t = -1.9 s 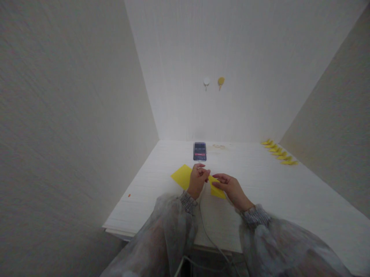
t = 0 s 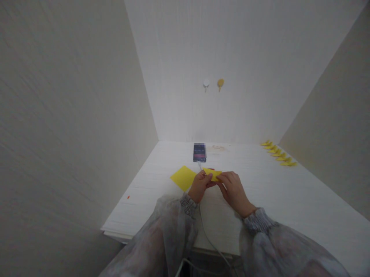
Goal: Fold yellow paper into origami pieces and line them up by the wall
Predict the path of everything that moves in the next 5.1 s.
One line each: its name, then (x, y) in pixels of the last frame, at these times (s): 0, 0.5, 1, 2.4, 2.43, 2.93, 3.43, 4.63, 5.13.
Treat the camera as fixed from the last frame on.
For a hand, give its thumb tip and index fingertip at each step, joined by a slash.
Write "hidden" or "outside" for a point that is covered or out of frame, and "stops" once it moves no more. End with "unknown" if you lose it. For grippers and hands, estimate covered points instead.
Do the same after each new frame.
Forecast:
folded yellow origami paper: (213, 175) (211, 175) (211, 177) (213, 186) (214, 187) (217, 191) (218, 188) (217, 190) (221, 187)
left hand: (212, 174)/(214, 170) (210, 174)/(201, 167) (212, 177)/(212, 173) (214, 177)/(218, 182) (214, 177)/(218, 183) (216, 183)/(222, 188) (221, 200)/(222, 181) (222, 196)/(223, 184) (217, 183)/(224, 183)
right hand: (218, 182)/(216, 179) (216, 186)/(213, 185) (217, 188)/(213, 186) (223, 189)/(219, 189) (223, 189)/(220, 189) (223, 194)/(214, 190) (221, 189)/(217, 188) (217, 185)/(219, 189) unknown

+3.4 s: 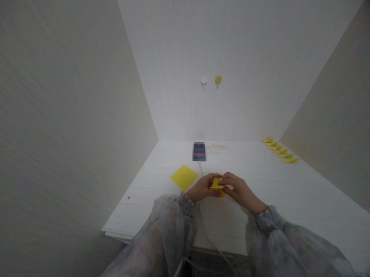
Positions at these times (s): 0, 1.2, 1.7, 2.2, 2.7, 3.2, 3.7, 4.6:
left hand: (221, 198)/(222, 178) (223, 193)/(223, 181) (217, 180)/(224, 180) (219, 182)/(225, 180) (219, 179)/(224, 181) (221, 183)/(225, 184) (221, 184)/(223, 187) (221, 185)/(222, 189)

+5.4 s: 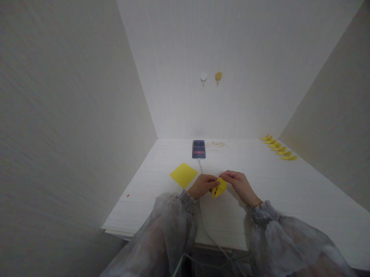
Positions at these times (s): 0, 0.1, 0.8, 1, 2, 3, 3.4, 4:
folded yellow origami paper: (220, 187) (220, 187) (220, 187) (220, 187) (221, 186) (221, 186) (218, 184) (214, 176)
left hand: (222, 183)/(224, 185) (222, 183)/(224, 185) (221, 183)/(223, 185) (222, 184)/(222, 187) (222, 193)/(227, 187) (220, 190)/(226, 185) (221, 184)/(220, 183) (218, 176)/(216, 174)

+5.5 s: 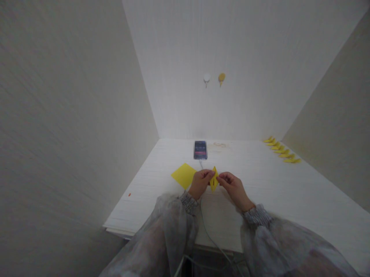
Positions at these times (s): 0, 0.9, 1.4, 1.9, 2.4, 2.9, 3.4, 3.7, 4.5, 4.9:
folded yellow origami paper: (214, 179) (216, 185) (216, 186) (216, 187) (216, 188) (217, 190) (217, 191) (216, 192) (215, 191) (219, 187)
left hand: (214, 172)/(216, 176) (221, 184)/(222, 183) (221, 184)/(222, 184) (221, 186)/(221, 186) (222, 188)/(221, 187) (221, 192)/(222, 191) (221, 193)/(223, 192) (220, 193)/(222, 192) (219, 192)/(220, 191) (222, 190)/(220, 181)
right hand: (218, 178)/(218, 179) (220, 177)/(216, 176) (221, 176)/(217, 180) (221, 177)/(218, 179) (224, 174)/(222, 176) (222, 179)/(220, 179) (224, 178)/(225, 182) (225, 176)/(224, 178) (221, 179)/(223, 184) (225, 176)/(226, 181)

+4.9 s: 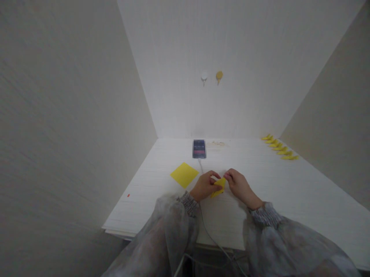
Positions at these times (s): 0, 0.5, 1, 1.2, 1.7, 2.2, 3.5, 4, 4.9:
folded yellow origami paper: (219, 186) (217, 184) (216, 180) (217, 180) (218, 179) (218, 179) (218, 179) (218, 177) (216, 175)
left hand: (222, 189)/(220, 180) (221, 185)/(216, 176) (220, 181)/(213, 173) (221, 181)/(214, 174) (221, 182)/(216, 174) (219, 178)/(217, 177) (219, 177)/(216, 178) (220, 180)/(221, 177) (218, 179)/(217, 181)
right hand: (225, 175)/(226, 179) (223, 173)/(224, 177) (219, 176)/(218, 179) (219, 176)/(218, 181) (222, 175)/(220, 178) (222, 175)/(221, 178) (222, 174)/(220, 177) (223, 172)/(222, 178) (217, 179)/(218, 177)

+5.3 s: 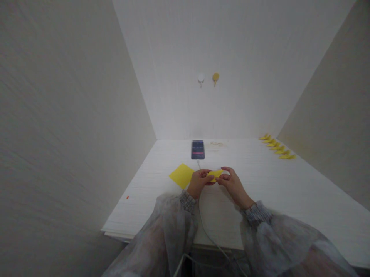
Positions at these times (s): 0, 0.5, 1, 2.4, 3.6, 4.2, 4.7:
folded yellow origami paper: (215, 175) (217, 181) (217, 184) stops
left hand: (215, 175)/(213, 172) (216, 182)/(214, 180) (218, 186)/(216, 184) (217, 185)/(218, 181) (219, 188)/(216, 180) (217, 188)/(217, 180) (218, 186)/(214, 178)
right hand: (217, 177)/(220, 168) (217, 187)/(216, 184) (217, 190)/(217, 188) (219, 183)/(219, 186) (220, 182)/(222, 181) (221, 183)/(224, 175) (220, 184)/(223, 175)

